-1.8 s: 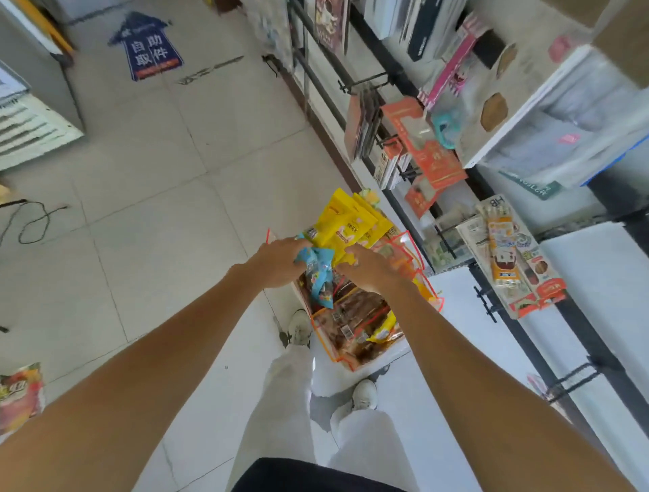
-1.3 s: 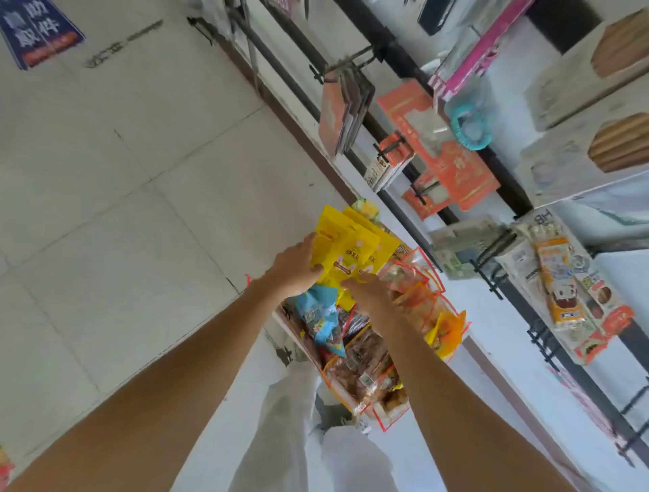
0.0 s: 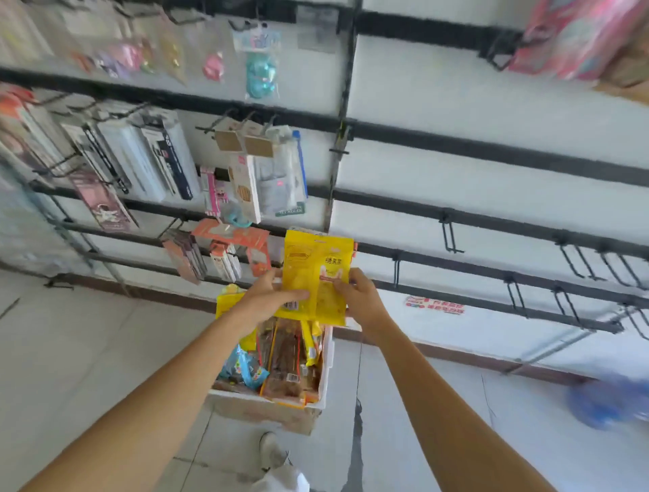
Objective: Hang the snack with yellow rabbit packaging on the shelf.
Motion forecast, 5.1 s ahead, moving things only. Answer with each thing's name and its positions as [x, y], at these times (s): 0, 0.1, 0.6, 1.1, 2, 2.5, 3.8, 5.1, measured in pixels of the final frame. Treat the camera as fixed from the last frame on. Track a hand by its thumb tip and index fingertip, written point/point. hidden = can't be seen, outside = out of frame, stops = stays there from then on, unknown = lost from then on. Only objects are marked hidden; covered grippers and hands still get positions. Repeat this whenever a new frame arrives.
yellow rabbit snack bag: [315, 277] [337, 267] [493, 170] [577, 229] outside outside outside outside
left hand: [314, 293]/[298, 275] [335, 283]/[318, 264] [462, 229]/[460, 197] [514, 200]/[549, 189] outside outside outside outside
right hand: [336, 281]/[334, 278] [361, 272]/[358, 268] [496, 164]/[491, 183] [584, 226]/[578, 223] outside outside outside outside

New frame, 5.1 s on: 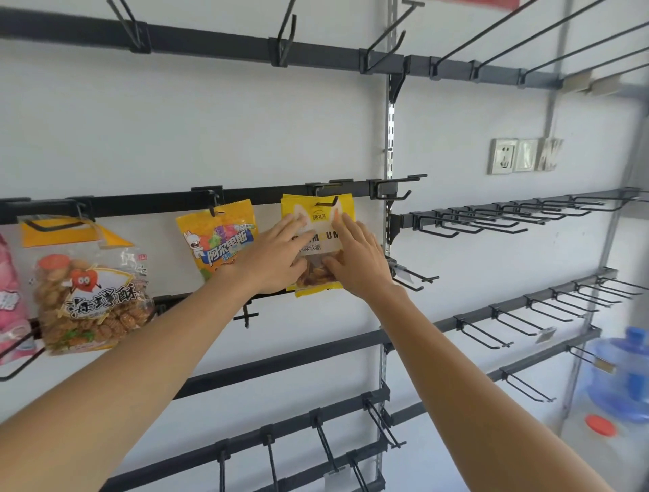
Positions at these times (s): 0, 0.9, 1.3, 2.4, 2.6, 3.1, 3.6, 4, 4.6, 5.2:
left hand: [305, 254]/[313, 225] [233, 374]/[251, 332] outside/[148, 465] outside outside outside outside outside outside unknown
right hand: [327, 256]/[336, 216] [280, 375]/[303, 329] outside/[222, 441] outside outside outside outside outside outside outside

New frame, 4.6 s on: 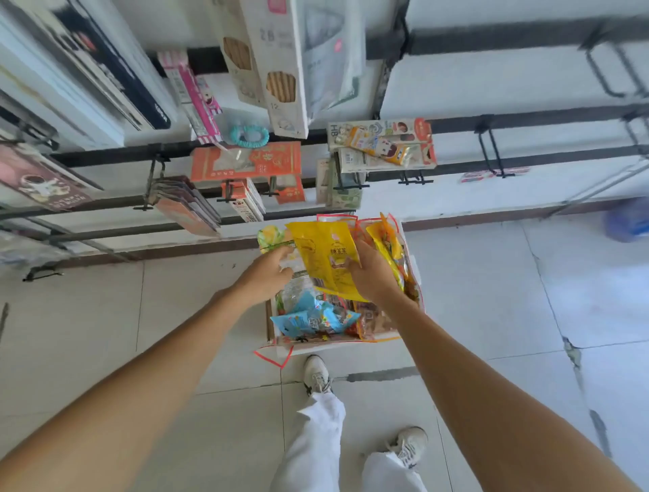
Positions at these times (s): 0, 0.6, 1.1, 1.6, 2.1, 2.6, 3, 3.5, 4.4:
yellow rabbit snack bag: [329, 259] outside hidden hidden hidden hidden hidden hidden hidden
left hand: [290, 269]/[293, 249] outside unknown
right hand: [350, 258]/[345, 241] outside unknown

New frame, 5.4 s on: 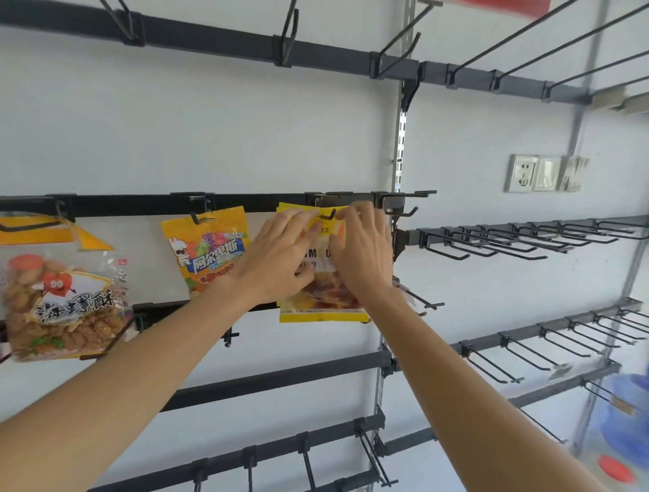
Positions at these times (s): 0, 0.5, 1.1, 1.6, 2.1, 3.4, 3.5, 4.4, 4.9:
yellow rabbit snack bag: [323, 264] [316, 260] [320, 250] stops
left hand: [308, 263]/[312, 226] [311, 255]/[313, 216] [279, 312]/[290, 280] [124, 434]/[159, 373] outside outside outside outside outside
right hand: [340, 233]/[343, 218] [323, 248]/[332, 216] [310, 312]/[316, 287] [189, 418]/[222, 361] outside outside outside outside outside

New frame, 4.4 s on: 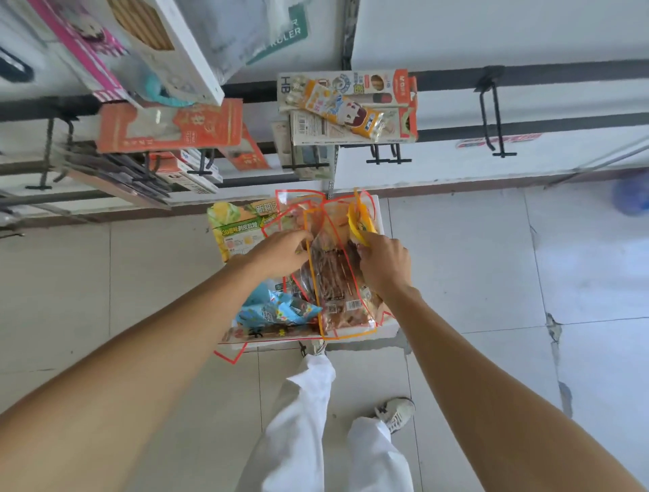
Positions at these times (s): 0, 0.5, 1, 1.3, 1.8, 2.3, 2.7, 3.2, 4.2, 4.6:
yellow rabbit snack bag: [359, 223] [417, 251] outside hidden hidden hidden hidden hidden hidden hidden
left hand: [306, 249]/[311, 232] [379, 249]/[382, 243] outside unknown
right hand: [371, 248]/[361, 246] [453, 255]/[434, 254] outside unknown

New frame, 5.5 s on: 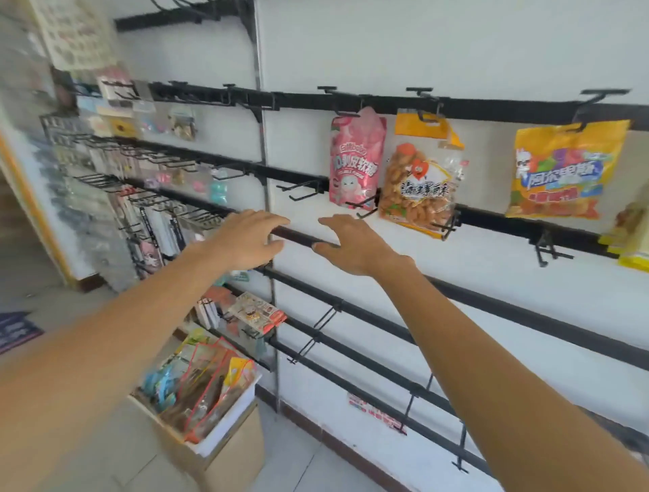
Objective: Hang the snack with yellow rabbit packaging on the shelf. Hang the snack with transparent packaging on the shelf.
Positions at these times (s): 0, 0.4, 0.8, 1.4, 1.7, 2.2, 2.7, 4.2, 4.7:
transparent orange-edged snack pack: [198, 391] [198, 391] [198, 391] [198, 391] [198, 391] [193, 388] [194, 391] [199, 321] [189, 310]
left hand: [282, 241]/[288, 219] [189, 280]/[195, 261] [166, 331]/[176, 315] [156, 354]/[164, 347] [171, 360]/[180, 357] [171, 377]/[187, 376] [177, 375]/[190, 376] [176, 334]/[179, 331] [184, 313]/[194, 309]
right hand: [314, 243]/[321, 218] [206, 279]/[225, 261] [183, 329]/[200, 314] [181, 352]/[190, 353] [186, 369]/[189, 369] [189, 386]/[218, 383] [198, 387]/[213, 385] [216, 321]/[222, 321] [210, 301]/[223, 300]

